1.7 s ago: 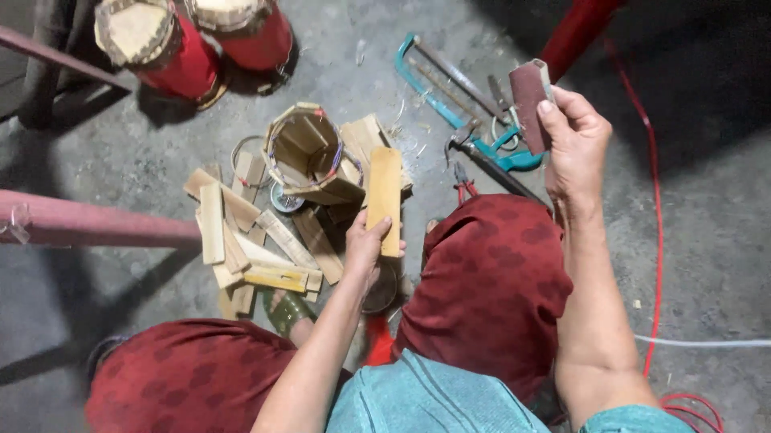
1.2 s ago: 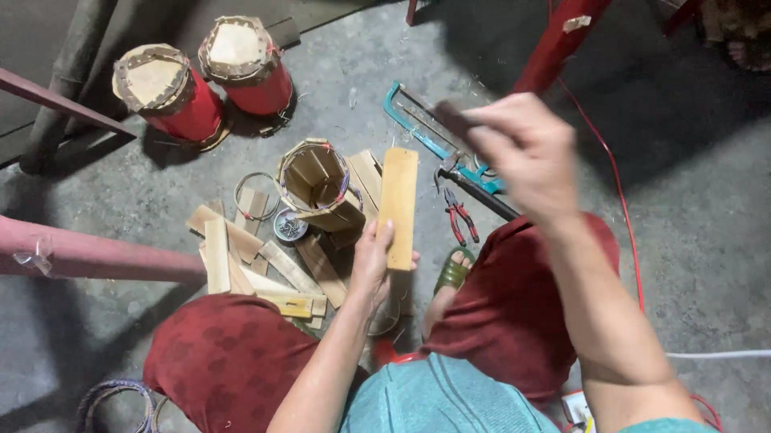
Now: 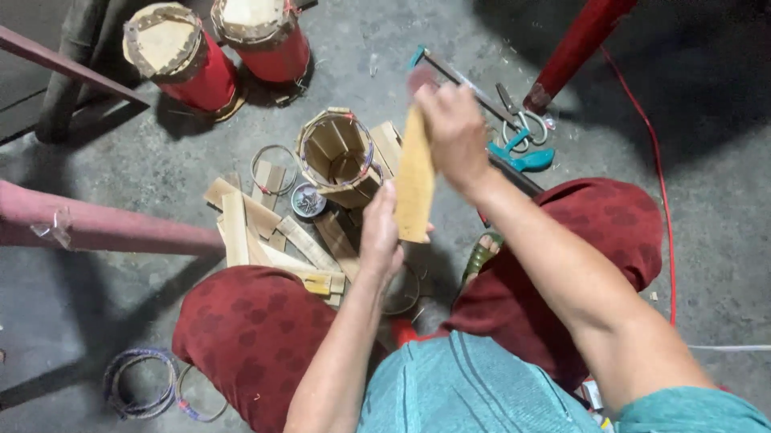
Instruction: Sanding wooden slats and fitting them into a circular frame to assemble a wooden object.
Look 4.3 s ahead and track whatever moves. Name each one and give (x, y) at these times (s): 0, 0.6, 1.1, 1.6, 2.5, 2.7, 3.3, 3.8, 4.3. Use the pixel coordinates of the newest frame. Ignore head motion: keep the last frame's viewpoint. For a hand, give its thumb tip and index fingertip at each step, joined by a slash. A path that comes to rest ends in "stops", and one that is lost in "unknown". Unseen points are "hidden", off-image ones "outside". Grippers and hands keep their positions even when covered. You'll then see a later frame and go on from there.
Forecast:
yellowish wooden slat: (414, 174) (394, 149) (404, 146) (395, 139) (358, 134) (398, 150) (394, 134) (399, 119) (424, 128)
folded maroon sandpaper: (423, 83) (430, 100) (402, 135) (394, 153) (361, 183) (400, 95) (379, 150) (446, 91) (424, 85)
left hand: (388, 182)/(404, 178) (365, 169)/(384, 158) (377, 170)/(388, 151) (372, 167)/(383, 155) (336, 173)/(357, 164) (385, 170)/(397, 159) (373, 174)/(394, 157) (404, 171)/(383, 146) (402, 181)/(321, 167)
right hand: (422, 103)/(412, 93) (442, 110)/(433, 97) (404, 162)/(395, 149) (391, 170)/(397, 177) (381, 204)/(364, 192) (399, 123)/(391, 122) (384, 177)/(376, 170) (457, 100)/(452, 102) (452, 104)/(460, 96)

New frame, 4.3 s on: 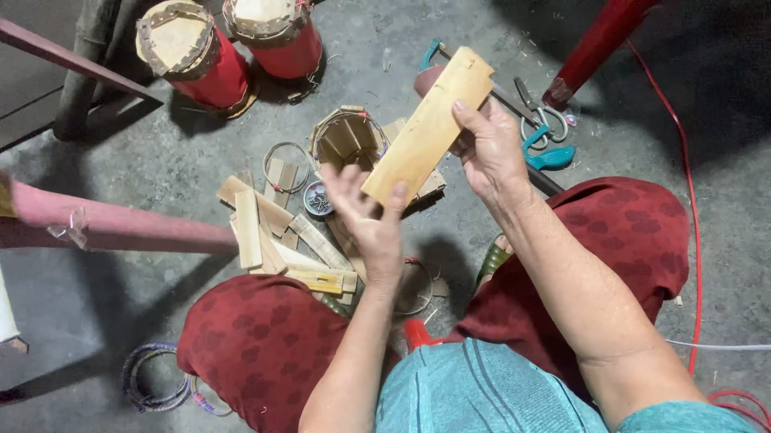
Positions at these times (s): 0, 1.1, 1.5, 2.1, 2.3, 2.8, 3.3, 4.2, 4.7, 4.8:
yellowish wooden slat: (429, 127) (406, 164) (397, 157) (395, 141) (395, 151) (386, 134) (405, 154) (401, 138) (407, 137) (401, 152)
folded maroon sandpaper: (430, 82) (418, 76) (421, 76) (378, 128) (397, 104) (356, 162) (419, 83) (490, 64) (357, 159) (377, 118)
left hand: (406, 183)/(322, 167) (372, 181)/(383, 166) (362, 187)/(368, 171) (366, 189)/(373, 172) (366, 190)/(373, 172) (348, 190)/(358, 176) (376, 186)/(380, 167) (345, 186)/(358, 171) (382, 198)/(383, 186) (391, 189)/(386, 168)
right hand: (459, 103)/(467, 94) (425, 111)/(420, 79) (422, 115)/(419, 82) (387, 165)/(381, 135) (402, 142)/(401, 106) (383, 186)/(364, 166) (431, 118)/(419, 89) (487, 92)/(480, 96) (387, 181)/(361, 167) (412, 148)/(388, 126)

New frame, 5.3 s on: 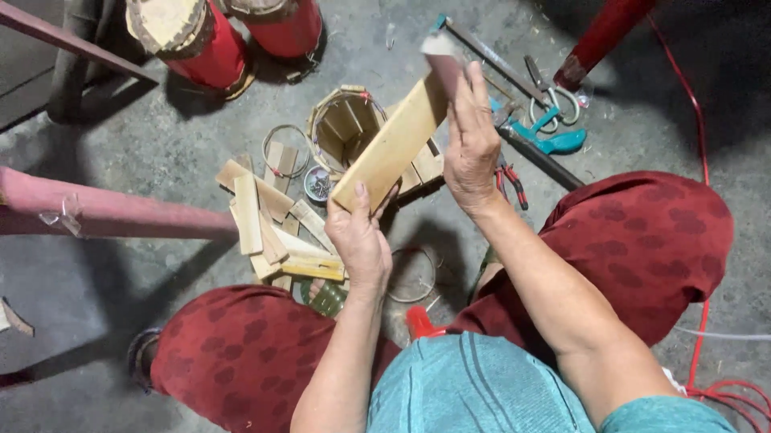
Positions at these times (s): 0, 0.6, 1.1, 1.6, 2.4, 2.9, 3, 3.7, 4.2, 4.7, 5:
yellowish wooden slat: (393, 141) (394, 137) (395, 138) (432, 138) (398, 134) (396, 160) (406, 175) (369, 144) (398, 162) (413, 171) (418, 173)
folded maroon sandpaper: (443, 60) (359, 142) (462, 89) (426, 89) (399, 149) (394, 114) (420, 102) (381, 153) (420, 110) (447, 88) (447, 84)
left hand: (359, 184)/(351, 174) (348, 181)/(351, 165) (343, 182)/(341, 168) (428, 197)/(410, 154) (376, 170)/(387, 152) (378, 180)/(392, 161) (385, 192)/(402, 173) (350, 179)/(367, 159) (381, 190)/(392, 173) (386, 194)/(403, 180) (395, 194)/(411, 185)
right hand: (455, 105)/(454, 71) (390, 177)/(368, 157) (482, 90)/(469, 87) (464, 94)/(466, 93) (398, 183)/(390, 188) (402, 160)/(389, 145) (416, 144)/(403, 131) (392, 198)/(370, 190) (414, 150)/(401, 152) (428, 124)/(415, 117) (433, 120)/(421, 109)

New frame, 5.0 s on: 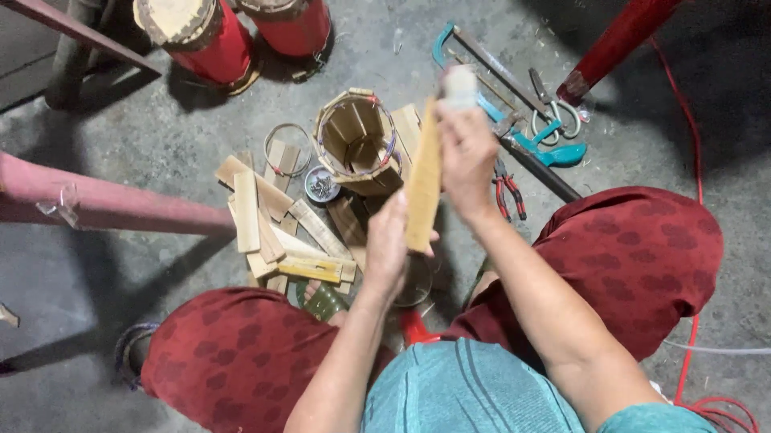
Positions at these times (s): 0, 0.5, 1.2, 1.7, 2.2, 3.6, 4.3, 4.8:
yellowish wooden slat: (424, 174) (411, 169) (418, 176) (356, 144) (421, 106) (403, 138) (398, 139) (393, 140)
folded maroon sandpaper: (458, 88) (447, 105) (451, 82) (464, 163) stops
barrel-shaped frame of wooden slats: (357, 141) (357, 141) (357, 141) (357, 141) (357, 141) (364, 118) stops
left hand: (401, 195)/(416, 186) (385, 190)/(405, 182) (391, 190)/(410, 185) (322, 173)/(346, 169) (324, 155)/(337, 143) (387, 166)/(386, 136) (391, 168)/(390, 141) (400, 156)/(386, 141)
right hand: (442, 122)/(431, 111) (425, 144)/(414, 133) (437, 114)/(425, 106) (446, 113)/(449, 103) (442, 82)/(433, 76) (404, 160)/(398, 111) (410, 160)/(397, 120) (402, 163)/(393, 121)

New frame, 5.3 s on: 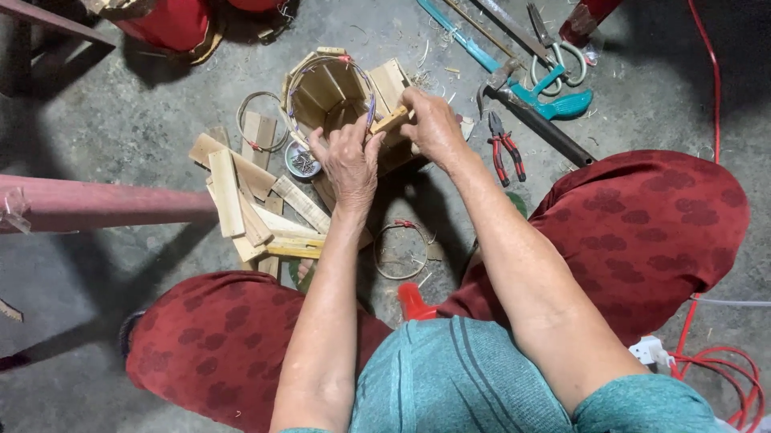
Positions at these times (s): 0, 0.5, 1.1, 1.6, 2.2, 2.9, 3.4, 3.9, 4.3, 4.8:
yellowish wooden slat: (388, 121) (408, 104) (390, 114) (385, 119) (379, 114) (387, 116) (389, 116) (389, 117) (393, 123) (404, 134)
barrel-shaped frame of wooden slats: (329, 103) (333, 106) (338, 106) (335, 108) (333, 105) (344, 99) (339, 107) (338, 119) (340, 121) (358, 109)
left hand: (385, 133)/(369, 117) (385, 139)/(372, 110) (382, 143)/(375, 111) (388, 143)/(373, 115) (392, 130)/(371, 110) (399, 128)/(381, 95) (395, 131)/(379, 103) (393, 133)/(378, 111) (389, 143)/(380, 119) (414, 143)/(397, 120)
right hand: (406, 130)/(402, 110) (416, 107)/(423, 112) (393, 144)/(389, 93) (390, 147)/(390, 98) (391, 141)/(388, 98) (399, 130)/(392, 134) (393, 134)/(392, 140) (416, 100)/(417, 119) (378, 76)/(388, 64) (386, 121)/(399, 136)

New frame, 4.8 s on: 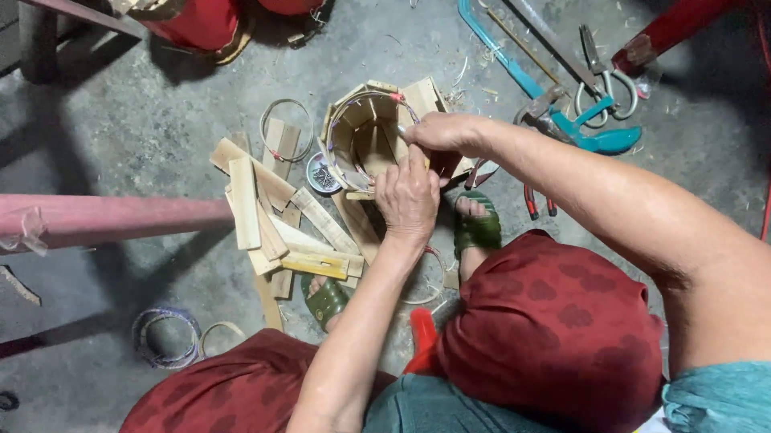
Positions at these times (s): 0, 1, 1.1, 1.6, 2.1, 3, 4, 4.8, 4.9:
barrel-shaped frame of wooden slats: (373, 138) (378, 96) (377, 100) (361, 129) (345, 150) (340, 143) (349, 141) (353, 140) (356, 135)
left hand: (431, 171)/(415, 147) (431, 146)/(426, 136) (296, 123)/(297, 107) (328, 113)/(326, 112) (331, 138)/(331, 139) (320, 184)/(323, 185) (299, 154)/(306, 155) (321, 116)/(329, 122) (319, 120)/(327, 126)
right hand: (403, 144)/(417, 158) (427, 134)/(428, 152) (430, 138)/(430, 152) (429, 130)/(417, 137) (405, 131)/(400, 136) (410, 119)/(404, 115) (412, 137)/(410, 119) (417, 132)/(413, 118) (417, 128)/(413, 118)

